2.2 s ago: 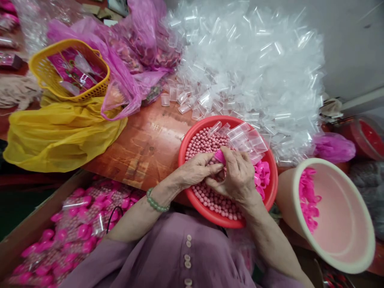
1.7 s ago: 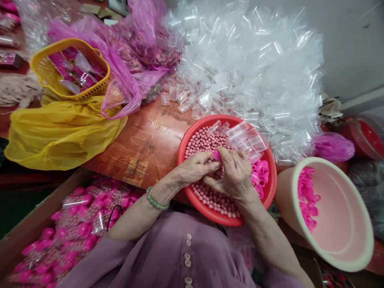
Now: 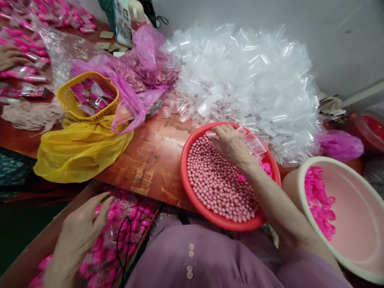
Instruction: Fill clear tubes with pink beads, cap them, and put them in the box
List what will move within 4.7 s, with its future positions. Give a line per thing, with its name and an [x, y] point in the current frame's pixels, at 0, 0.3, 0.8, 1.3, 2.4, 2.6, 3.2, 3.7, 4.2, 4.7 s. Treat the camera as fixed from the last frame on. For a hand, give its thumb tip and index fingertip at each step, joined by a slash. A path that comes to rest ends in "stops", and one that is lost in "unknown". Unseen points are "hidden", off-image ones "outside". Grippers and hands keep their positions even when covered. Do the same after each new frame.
clear plastic tube: [212, 137] [214, 147] [208, 165] [214, 166] [213, 165] [211, 163] [211, 166] [212, 168] [220, 177] [217, 171]
pink cap: hidden hidden hidden hidden hidden hidden hidden [244, 175] [237, 173] [229, 176]
right hand: [212, 137]/[210, 134] [211, 146]/[209, 146] [209, 168]/[215, 169] [210, 165]/[213, 171] [216, 169]/[215, 163] [215, 167]/[223, 164] [261, 168]/[261, 167] [248, 170]/[241, 172] [248, 173]/[239, 167] [235, 176]/[230, 164]

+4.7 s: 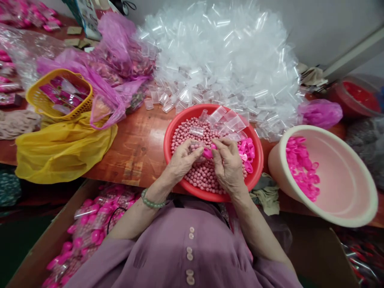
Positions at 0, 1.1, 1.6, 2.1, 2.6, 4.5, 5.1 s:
clear plastic tube: [197, 149] [201, 153] [205, 156] [201, 155] [205, 161] hidden hidden
clear plastic tube: hidden hidden hidden hidden [224, 134] [228, 128] [212, 141]
left hand: [209, 148]/[203, 146] [214, 159]/[209, 154] [212, 162]/[210, 160] [213, 160]/[211, 157] [212, 159]/[209, 160] unknown
right hand: [214, 151]/[209, 141] [211, 150]/[211, 143] [212, 149]/[213, 145] [206, 154]/[208, 145] [195, 164]/[204, 141] [228, 138]/[223, 135] [214, 141]/[215, 129]

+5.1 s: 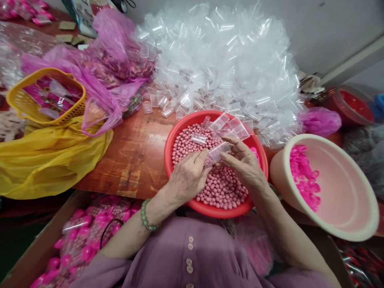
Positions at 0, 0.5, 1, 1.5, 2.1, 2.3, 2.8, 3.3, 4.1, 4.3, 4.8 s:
clear plastic tube: [218, 153] [211, 164] [209, 162] [208, 159] [207, 156] [207, 155] [211, 155] [211, 156] [208, 152] [209, 155] [203, 157]
pink cap: hidden hidden hidden hidden hidden hidden hidden hidden [248, 159] [242, 160] [243, 147]
left hand: [209, 166]/[211, 150] [215, 178]/[214, 155] [212, 175]/[213, 157] [192, 153]/[192, 155] [200, 160]/[201, 166] [195, 162]/[200, 163] [214, 166]/[211, 159] [214, 164]/[216, 154] [209, 159]/[211, 151] [214, 163]/[216, 156] [211, 173]/[215, 156]
right hand: [220, 153]/[220, 139] [220, 167]/[214, 159] [208, 178]/[206, 162] [230, 154]/[228, 155] [224, 167]/[219, 169] [220, 169]/[214, 165] [216, 163]/[216, 157] [212, 161]/[213, 159] [251, 166]/[246, 160] [242, 165]/[236, 159] [240, 151]/[240, 144]

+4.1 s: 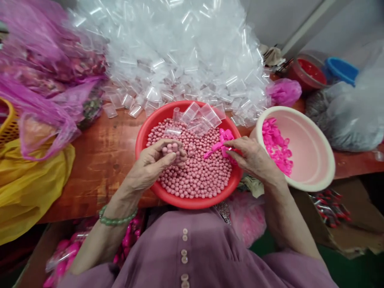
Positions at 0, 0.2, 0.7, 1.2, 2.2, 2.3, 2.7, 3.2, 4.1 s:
clear plastic tube: [173, 150] [177, 153] [175, 156] [173, 156] [170, 153] [171, 153] [172, 153] [171, 153] [165, 153]
pink cap: [223, 144] [218, 147] [214, 134] [189, 149] [191, 145] [191, 144] [185, 139] [181, 142] [169, 142]
left hand: [179, 156]/[181, 147] [185, 159]/[188, 150] [184, 169]/[187, 150] [184, 169]/[186, 150] [175, 152]/[182, 150] [178, 154]/[184, 151] [179, 158]/[186, 155] [177, 156]/[184, 152] [172, 155]/[179, 158]
right hand: [227, 150]/[222, 145] [219, 151]/[213, 147] [212, 139]/[211, 131] [193, 140]/[197, 131] [191, 149]/[185, 139] [192, 147]/[185, 137] [186, 144]/[179, 132] [185, 144]/[174, 137] [174, 146]/[169, 136]

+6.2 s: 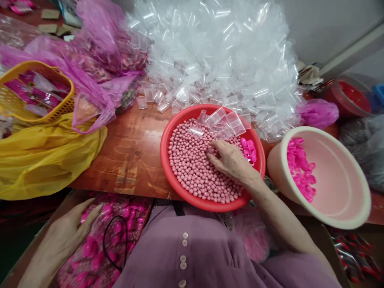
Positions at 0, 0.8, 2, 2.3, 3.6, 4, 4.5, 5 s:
clear plastic tube: [212, 150] [207, 156] [200, 153] [199, 154] [183, 148] [194, 157] [195, 159] [197, 162]
pink cap: hidden hidden [234, 145] [224, 144] [209, 156] [211, 159] [221, 152] [222, 143]
left hand: [102, 206]/[105, 199] [214, 165]/[219, 155] [207, 153]/[207, 149] [207, 164]/[209, 150] [198, 144]/[196, 145] [215, 161]/[208, 161] [199, 156]/[209, 148] [197, 163]/[209, 151]
right hand: [209, 153]/[209, 150] [211, 158]/[206, 150] [235, 146]/[234, 136] [225, 147]/[224, 135] [205, 160]/[206, 152] [212, 166]/[203, 152] [220, 154]/[222, 145] [224, 142]/[226, 139]

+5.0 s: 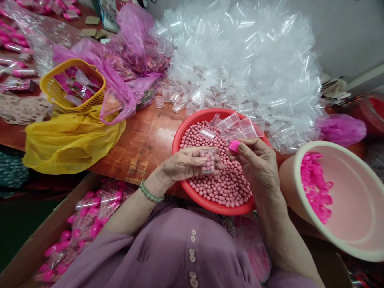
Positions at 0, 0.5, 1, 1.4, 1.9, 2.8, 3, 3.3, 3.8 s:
clear plastic tube: [208, 161] [208, 156] [210, 155] [206, 151] [207, 149] [206, 152] stops
pink cap: [235, 146] [221, 137] [218, 134] [207, 138] [212, 138] [209, 141] [207, 142] [207, 143] [207, 139]
left hand: [208, 161]/[220, 152] [212, 167]/[222, 145] [215, 163]/[222, 144] [218, 156]/[220, 145] [211, 152]/[212, 134] [216, 154]/[217, 147] [216, 154]/[217, 149] [219, 154]/[219, 149] [206, 136]/[217, 144]
right hand: [236, 145]/[238, 143] [223, 136]/[224, 133] [219, 133]/[221, 130] [208, 137]/[211, 135] [214, 136]/[217, 137] [202, 156]/[203, 134] [200, 161]/[204, 133] [201, 161]/[202, 134] [198, 159]/[205, 130]

